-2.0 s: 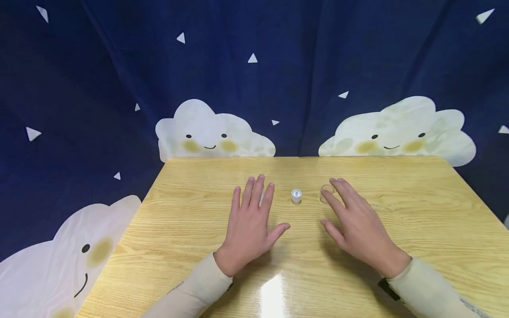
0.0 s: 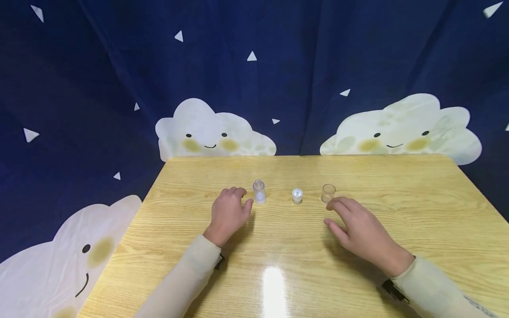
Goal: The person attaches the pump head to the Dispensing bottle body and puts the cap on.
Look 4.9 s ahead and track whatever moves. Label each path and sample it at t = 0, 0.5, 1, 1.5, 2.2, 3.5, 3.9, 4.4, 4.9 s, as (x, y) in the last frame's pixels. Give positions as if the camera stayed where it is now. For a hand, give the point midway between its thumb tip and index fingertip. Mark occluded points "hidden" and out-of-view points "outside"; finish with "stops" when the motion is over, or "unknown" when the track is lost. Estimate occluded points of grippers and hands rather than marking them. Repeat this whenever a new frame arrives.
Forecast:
left hand: (251, 198) (253, 197) (259, 197) (259, 196) (263, 199) (259, 190) stops

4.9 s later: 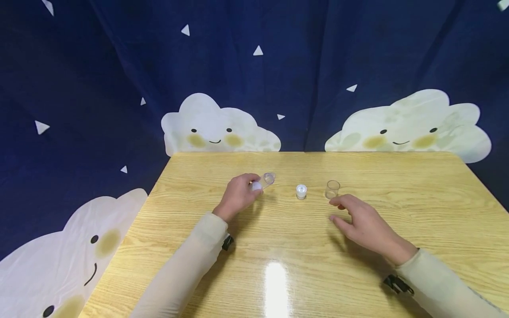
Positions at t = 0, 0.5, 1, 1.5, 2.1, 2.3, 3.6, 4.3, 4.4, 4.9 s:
clear dispensing bottle body: (263, 182) (265, 185) (265, 186) (267, 187) (269, 186) (268, 186) (267, 192) stops
left hand: (263, 185) (265, 188) (265, 190) (266, 190) (269, 190) (269, 190) (267, 194) stops
right hand: (332, 209) (329, 203) (319, 197) (313, 194) (309, 193) (307, 192) (305, 187) stops

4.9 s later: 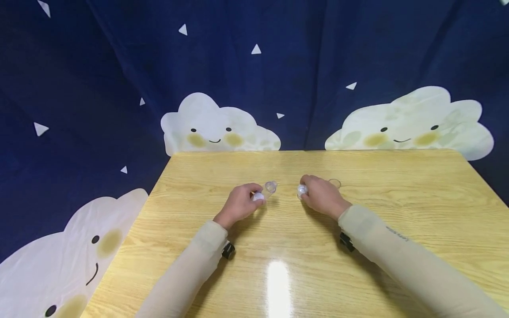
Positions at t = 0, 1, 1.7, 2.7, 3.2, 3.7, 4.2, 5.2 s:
clear dispensing bottle body: (265, 192) (267, 191) (270, 190) (276, 190) (277, 192) (279, 192) (280, 193) (282, 195)
white pump head: (302, 191) (308, 192) (315, 192) (326, 191) (326, 193) stops
left hand: (266, 196) (269, 194) (271, 194) (276, 193) (277, 194) (278, 194) stops
right hand: (303, 189) (308, 191) (315, 191) (326, 191) stops

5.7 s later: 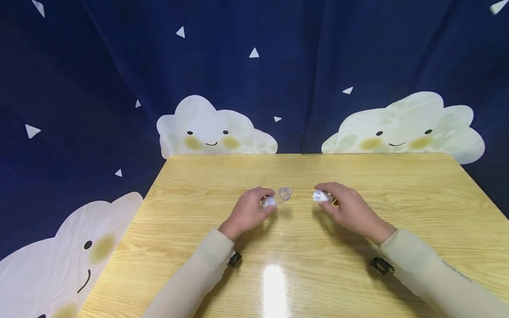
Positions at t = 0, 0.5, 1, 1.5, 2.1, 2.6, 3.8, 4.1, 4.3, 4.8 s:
white pump head: (321, 196) (319, 196) (321, 194) (318, 192) (316, 193) (313, 190) (305, 192) (305, 193) stops
left hand: (278, 200) (280, 200) (282, 201) (280, 201) (282, 202) (283, 202) (287, 203) stops
right hand: (320, 195) (318, 195) (320, 195) (320, 192) (320, 195) (316, 191) (307, 193) (308, 193) stops

